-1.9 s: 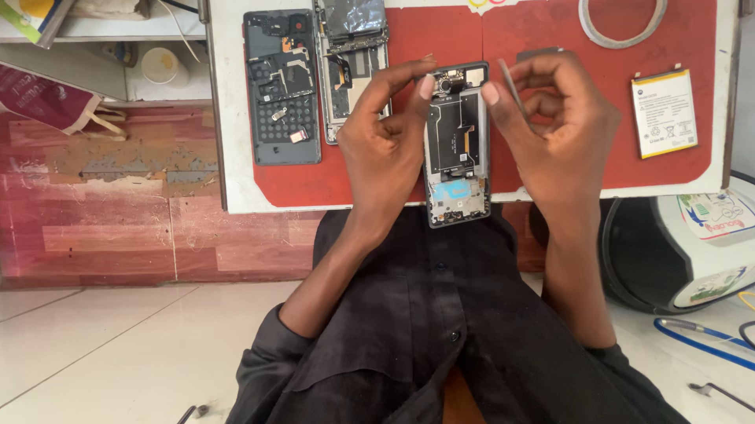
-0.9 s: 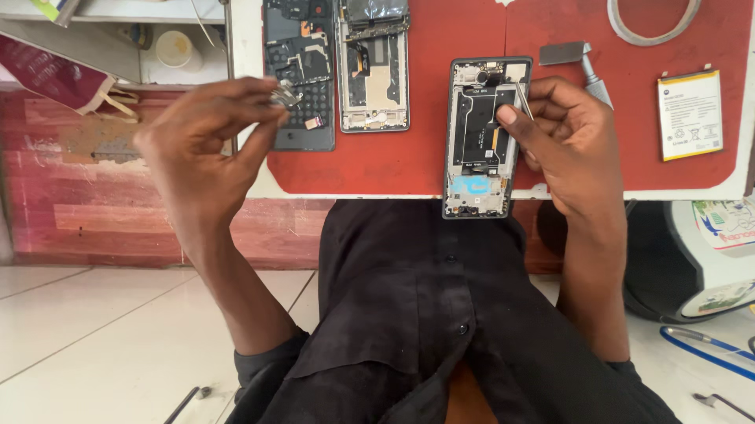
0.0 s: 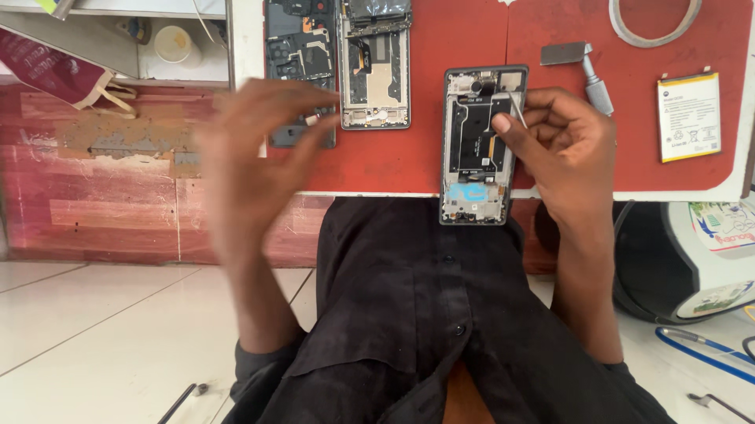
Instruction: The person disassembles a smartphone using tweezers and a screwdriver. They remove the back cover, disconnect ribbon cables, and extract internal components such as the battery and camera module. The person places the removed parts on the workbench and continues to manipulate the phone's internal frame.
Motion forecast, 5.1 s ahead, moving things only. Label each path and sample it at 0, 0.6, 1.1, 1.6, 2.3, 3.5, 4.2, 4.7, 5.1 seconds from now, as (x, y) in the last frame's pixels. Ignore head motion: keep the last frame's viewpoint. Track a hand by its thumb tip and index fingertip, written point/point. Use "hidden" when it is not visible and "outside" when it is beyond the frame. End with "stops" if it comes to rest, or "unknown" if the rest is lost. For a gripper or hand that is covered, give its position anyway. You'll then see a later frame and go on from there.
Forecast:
opened smartphone frame with blue sticker: (480, 145) (469, 162) (489, 117) (490, 121) (480, 124) (475, 127) (481, 131) stops
metal tweezers: (519, 113) (534, 132) (560, 86) (556, 96) (557, 69) (548, 92) (541, 87) (552, 80) (556, 76)
left hand: (337, 119)/(334, 102) (481, 136)/(489, 113) (497, 91)/(499, 73) (499, 71)/(496, 59) (494, 81)/(489, 21) (490, 79)/(489, 35) (490, 88)/(480, 24) (488, 95)/(483, 34) (490, 96)/(485, 35)
right hand: (498, 118)/(504, 104) (495, 135)/(500, 119) (520, 93)/(528, 82) (514, 102)/(527, 85) (543, 73)/(556, 38) (525, 75)/(537, 55) (527, 80)/(539, 67) (530, 75)/(534, 60) (529, 73)/(536, 59)

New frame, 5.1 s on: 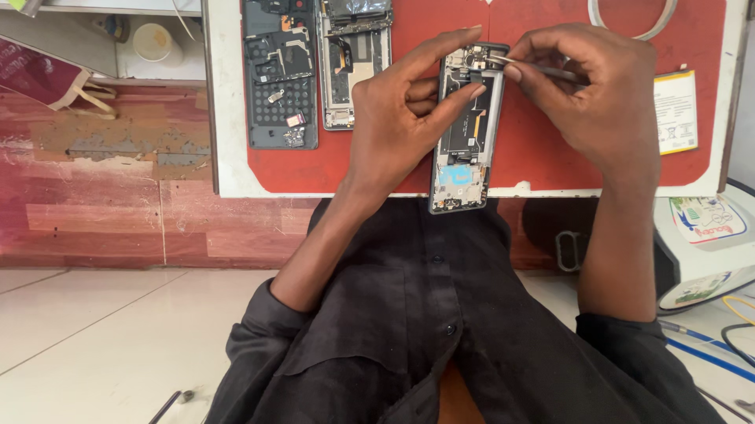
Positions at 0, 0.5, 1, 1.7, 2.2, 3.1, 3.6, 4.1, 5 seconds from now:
left hand: (477, 91)/(472, 30) (477, 89)/(473, 28) (477, 91)/(473, 34) (476, 92)/(471, 32) (480, 94)/(477, 35) (475, 101)/(473, 45) (475, 99)/(470, 47) stops

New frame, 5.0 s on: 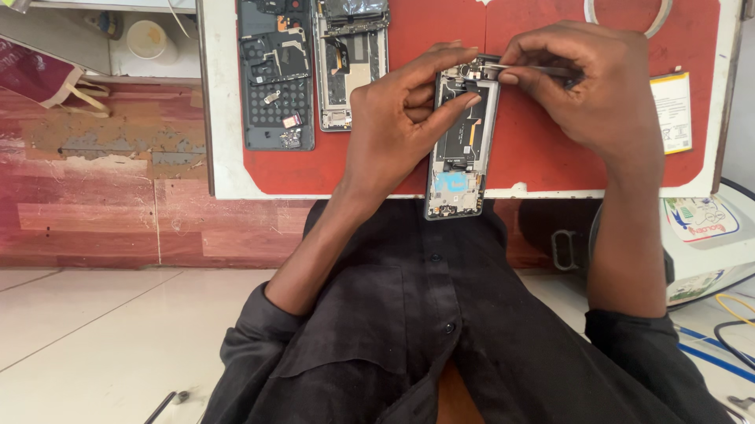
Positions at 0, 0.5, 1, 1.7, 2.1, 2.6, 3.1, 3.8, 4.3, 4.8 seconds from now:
metal tweezers: (538, 71) (541, 70) (539, 72) (568, 76) (527, 127) (527, 140) (549, 106) (533, 116) (523, 118) (532, 99)
left hand: (472, 102)/(469, 52) (473, 102)/(472, 51) (475, 105)/(477, 57) (477, 108)/(480, 54) (475, 108)/(478, 60) (480, 94)/(478, 40) (480, 89)/(475, 42) (474, 101)/(473, 80) (486, 108)/(488, 89) (474, 92)/(480, 61)
right hand: (508, 73)/(515, 55) (516, 68)/(519, 55) (523, 79)/(534, 60) (519, 109)/(537, 59) (498, 90)/(503, 76) (482, 103)/(497, 91) (527, 95)/(530, 74) (517, 114)/(527, 96) (510, 116)/(514, 99) (509, 96)/(520, 78)

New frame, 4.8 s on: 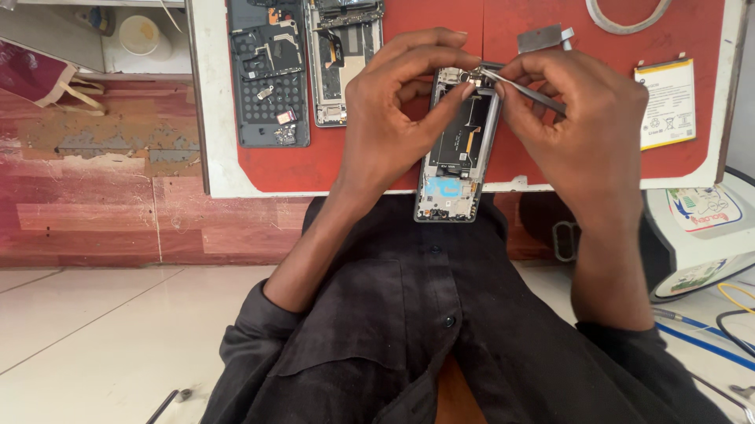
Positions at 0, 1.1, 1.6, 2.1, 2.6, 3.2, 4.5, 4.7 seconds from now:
metal tweezers: (527, 92) (533, 105) (528, 108) (523, 109) (506, 117) (521, 113) (526, 78) (521, 80)
left hand: (467, 86)/(472, 54) (467, 92)/(469, 57) (461, 91)/(464, 58) (470, 77)/(473, 58) (465, 76)/(457, 55) (453, 82)/(462, 64) (459, 79)/(465, 65) (458, 78)/(464, 68)
right hand: (504, 89)/(514, 71) (503, 97)/(513, 77) (499, 97)/(509, 83) (503, 99)/(508, 88) (489, 113)/(494, 104) (489, 101)/(495, 86) (479, 75)/(494, 61) (483, 84)/(496, 71)

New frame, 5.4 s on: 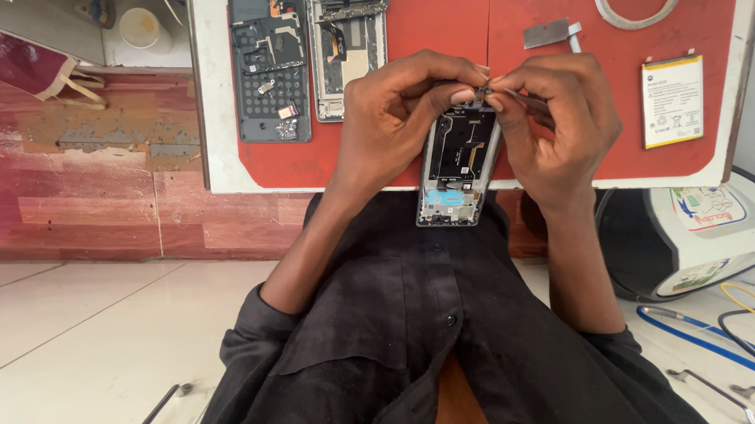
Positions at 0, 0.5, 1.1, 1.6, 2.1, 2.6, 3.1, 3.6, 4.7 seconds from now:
opened smartphone frame with blue sticker: (458, 153) (457, 158) (453, 163) (453, 168) (453, 170) (454, 165) (461, 156) (479, 150) (443, 90)
metal tweezers: (528, 99) (524, 97) (490, 36) (251, 38) (301, 41) (550, 61) (524, 83) (549, 65) (519, 77)
small metallic module with flex cable: (481, 93) (482, 95) (426, 39) (337, 53) (268, 64) (275, 60) stops
left hand: (464, 90)/(477, 77) (464, 91)/(476, 79) (462, 107)/(459, 83) (460, 110)/(461, 82) (474, 112)/(478, 93) (478, 119)/(482, 72) (480, 124)/(478, 34) (428, 74)/(505, 59) (348, 78)/(414, 32)
right hand: (489, 93)/(507, 81) (484, 91)/(505, 82) (458, 43)/(471, 30) (272, 58)/(265, 27) (304, 67)/(300, 37) (521, 66)/(525, 40) (501, 103)/(502, 76) (497, 72)/(505, 34) (517, 104)/(523, 84)

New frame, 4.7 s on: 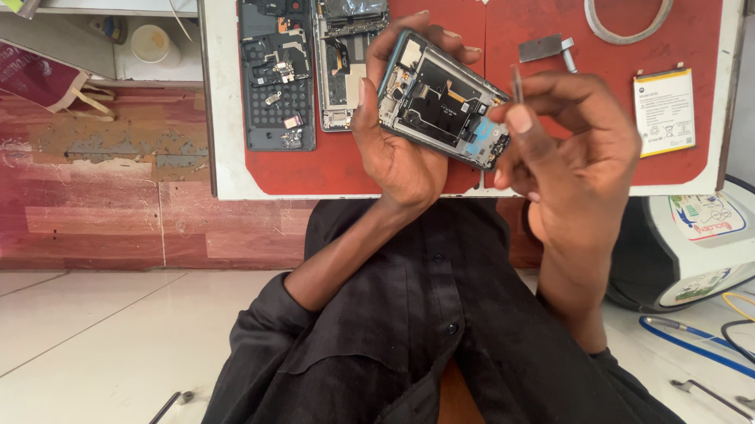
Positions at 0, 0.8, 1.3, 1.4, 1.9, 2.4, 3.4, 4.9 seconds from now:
opened smartphone frame with blue sticker: (446, 101) (443, 107) (447, 113) (445, 115) (447, 121) (448, 116) (446, 120) (455, 119)
metal tweezers: (518, 90) (495, 117) (542, 185) (534, 175) (512, 127) (524, 117) (502, 120) (465, 156)
left hand: (356, 89)/(418, 46) (484, 92)/(478, 92) (467, 104)/(464, 103) (468, 113)/(468, 104) (499, 115)/(496, 106) (485, 111)/(482, 106) (486, 117)/(487, 105) (348, 119)/(413, 75)
right hand: (516, 115)/(521, 96) (490, 127)/(495, 117) (482, 135)/(495, 117) (471, 131)/(482, 111) (488, 138)/(491, 118) (504, 135)/(518, 111) (493, 133)/(505, 114) (452, 152)/(459, 138)

